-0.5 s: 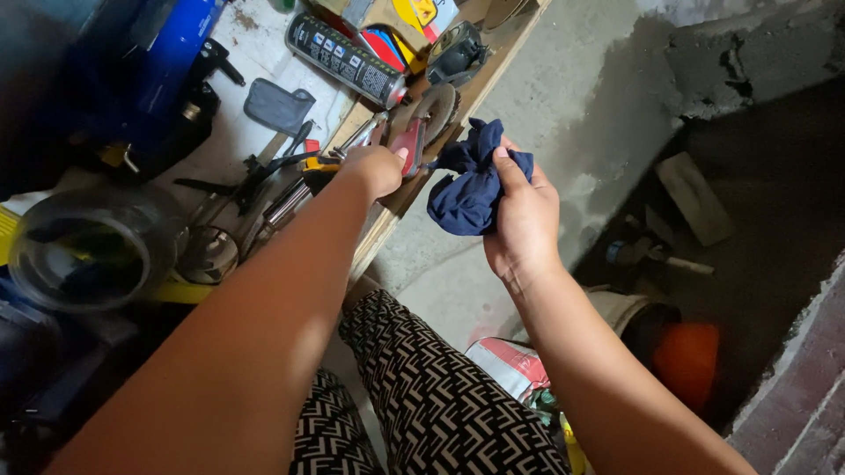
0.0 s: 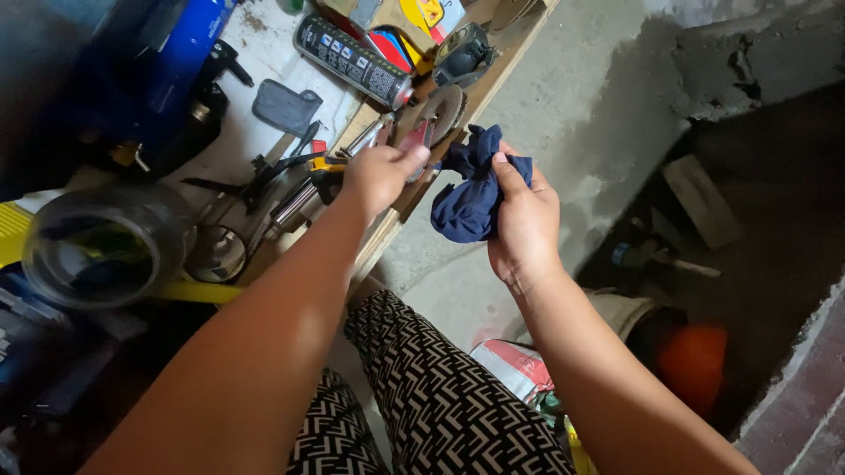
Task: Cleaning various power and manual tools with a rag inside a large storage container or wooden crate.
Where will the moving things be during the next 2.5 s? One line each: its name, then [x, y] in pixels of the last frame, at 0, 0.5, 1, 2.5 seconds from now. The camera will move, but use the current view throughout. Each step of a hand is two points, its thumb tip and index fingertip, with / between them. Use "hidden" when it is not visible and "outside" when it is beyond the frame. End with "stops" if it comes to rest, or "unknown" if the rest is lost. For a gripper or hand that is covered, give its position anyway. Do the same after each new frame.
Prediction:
dark blue rag: [471, 187] [473, 187] [473, 170] [412, 97]
flat red metal tool: [416, 141] [416, 144] [408, 150] [390, 178]
left hand: [426, 153]/[412, 168] [426, 162]/[408, 166] [419, 162]/[396, 154] [342, 70]/[341, 85]
right hand: [502, 156]/[491, 141] [503, 153]/[491, 140] [508, 129]/[496, 116] [445, 74]/[431, 56]

